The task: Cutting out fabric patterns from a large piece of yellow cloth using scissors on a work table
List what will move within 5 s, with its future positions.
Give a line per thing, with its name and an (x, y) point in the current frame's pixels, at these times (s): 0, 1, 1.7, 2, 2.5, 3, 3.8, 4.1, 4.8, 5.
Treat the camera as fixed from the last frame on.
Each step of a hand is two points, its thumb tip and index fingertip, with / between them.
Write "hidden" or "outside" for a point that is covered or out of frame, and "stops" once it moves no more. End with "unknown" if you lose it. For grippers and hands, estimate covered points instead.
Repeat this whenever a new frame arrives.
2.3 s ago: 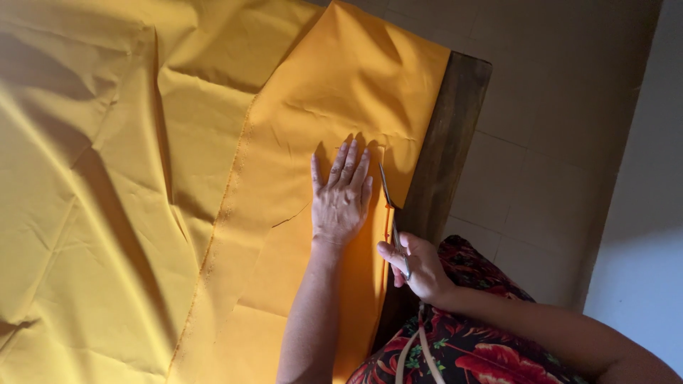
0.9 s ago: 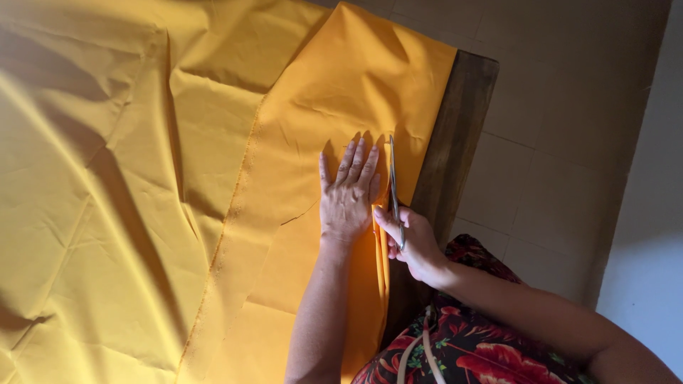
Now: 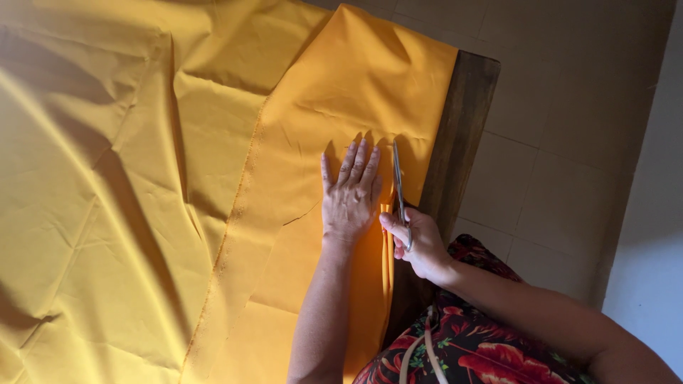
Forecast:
metal scissors: (400, 196) (439, 150) (429, 139) (428, 137) (426, 136) (428, 136) (414, 136) (413, 135) (402, 137) (397, 137)
left hand: (380, 178)/(378, 147) (386, 180)/(377, 165) (389, 177)/(373, 163) (389, 178)/(374, 164) (391, 178)/(370, 165) (392, 178)/(369, 168) (393, 179)/(367, 166) (393, 178)/(366, 167) (414, 180)/(365, 165) (413, 181)/(365, 165)
right hand: (381, 214)/(388, 228) (461, 172)/(463, 168) (450, 148)/(457, 149) (450, 145)/(456, 149) (448, 145)/(453, 151) (449, 145)/(455, 149) (434, 143)/(442, 147) (432, 140)/(439, 147) (418, 142)/(426, 147) (414, 150)/(422, 148)

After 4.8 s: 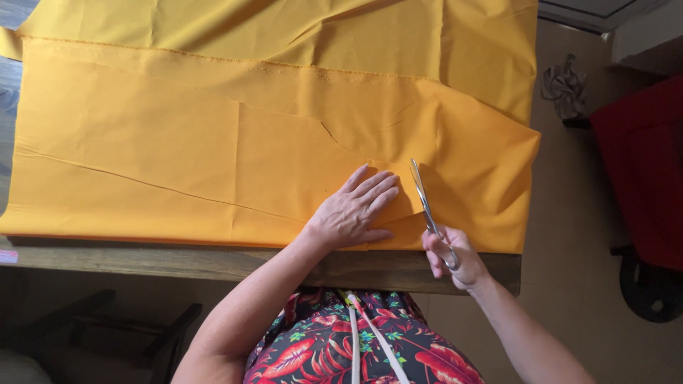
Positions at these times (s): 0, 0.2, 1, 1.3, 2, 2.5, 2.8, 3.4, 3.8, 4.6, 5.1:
metal scissors: (430, 219) (429, 214) (458, 189) (450, 169) (449, 161) (448, 161) (446, 161) (433, 158) (421, 158) (403, 160) (401, 162)
left hand: (393, 238)/(398, 188) (392, 238)/(398, 187) (404, 226)/(395, 192) (401, 184)/(346, 157) (407, 189)/(339, 158) stops
right hand: (430, 233)/(424, 245) (420, 233)/(422, 242) (474, 203)/(464, 215) (474, 189)/(470, 192) (474, 180)/(475, 179) (473, 187)/(473, 178) (473, 180)/(466, 177) (456, 182)/(458, 174) (441, 182)/(441, 175) (419, 188)/(422, 181) (415, 189)/(424, 185)

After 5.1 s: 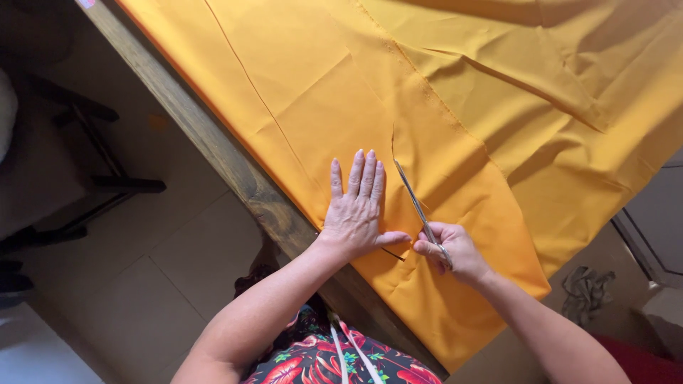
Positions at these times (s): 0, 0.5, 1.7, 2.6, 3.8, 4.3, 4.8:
metal scissors: (422, 215) (408, 203) (395, 198) (388, 185) (409, 169) (416, 162) (404, 161)
left hand: (408, 243)/(380, 165) (400, 220)/(380, 165) (380, 160)/(380, 120) (373, 153)/(378, 118) (373, 152)/(378, 116) (375, 153)/(378, 111) (376, 153)/(379, 109)
right hand: (413, 245)/(422, 250) (397, 223)/(403, 225) (374, 219)/(383, 228) (361, 200)/(371, 211) (403, 185)/(403, 199) (409, 189)/(414, 193) (395, 177)/(392, 189)

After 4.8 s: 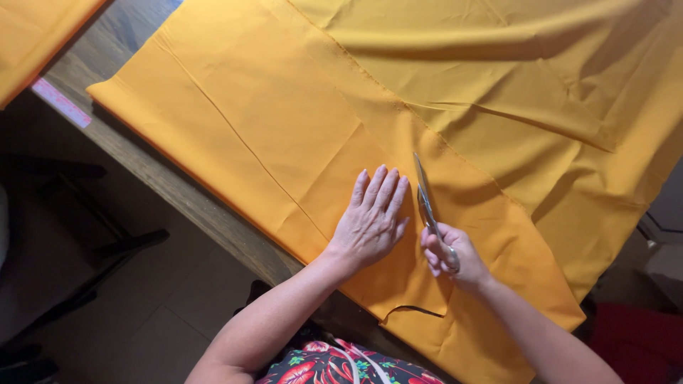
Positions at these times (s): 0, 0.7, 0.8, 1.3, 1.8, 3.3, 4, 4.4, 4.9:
metal scissors: (431, 217) (443, 206) (444, 205) (445, 204) (439, 193) (427, 185) (415, 175) (407, 167) (402, 163)
left hand: (408, 221)/(405, 179) (406, 221)/(405, 180) (407, 221)/(405, 179) (407, 220)/(403, 180) (406, 221)/(405, 178) (356, 141)/(343, 108) (355, 146)/(345, 109) (354, 146)/(337, 105) (355, 147)/(334, 104)
right hand: (427, 237)/(422, 243) (442, 234)/(445, 233) (444, 236)/(447, 233) (448, 238)/(452, 233) (441, 225)/(446, 218) (428, 219)/(436, 213) (411, 206)/(423, 206) (407, 199)/(421, 196) (397, 194)/(412, 194)

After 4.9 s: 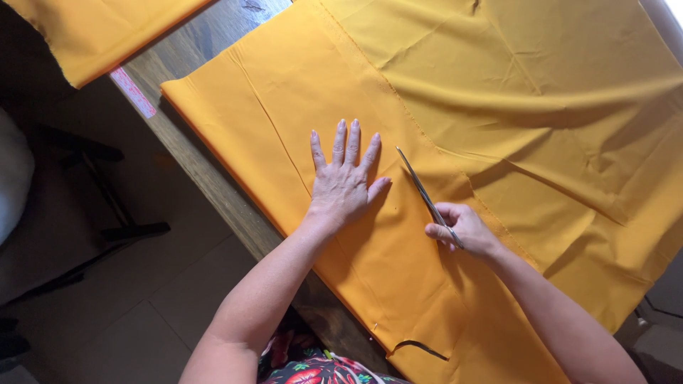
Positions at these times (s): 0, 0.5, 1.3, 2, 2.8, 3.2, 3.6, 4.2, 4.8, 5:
metal scissors: (429, 202) (425, 197) (415, 182) (408, 168) (402, 161) (396, 151) (395, 150) (393, 145) (395, 145) (399, 153)
left hand: (390, 180)/(378, 138) (390, 181)/(372, 136) (390, 180)/(365, 133) (391, 183)/(365, 133) (390, 182)/(367, 133) (389, 184)/(368, 133) (389, 183)/(371, 134) (390, 184)/(363, 132) (344, 127)/(331, 76) (331, 123)/(322, 64)
right hand: (420, 230)/(434, 232) (417, 228)/(437, 231) (406, 207)/(420, 211) (399, 194)/(411, 200) (393, 187)/(407, 189) (387, 173)/(399, 182) (387, 178)/(400, 180) (385, 173)/(398, 174) (386, 173)/(399, 178) (392, 181)/(401, 182)

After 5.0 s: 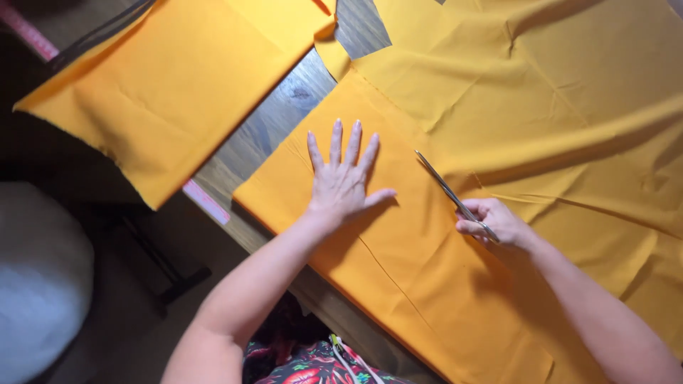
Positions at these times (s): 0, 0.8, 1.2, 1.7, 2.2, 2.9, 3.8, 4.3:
metal scissors: (455, 199) (451, 193) (445, 186) (445, 187) (439, 180) (428, 166) (418, 153) (412, 141)
right hand: (454, 229)/(461, 227) (453, 228)/(458, 223) (446, 224)/(450, 217) (444, 222)/(451, 216) (440, 215)/(447, 210) (432, 202)/(436, 196) (420, 189)/(428, 184) (414, 175)/(421, 169)

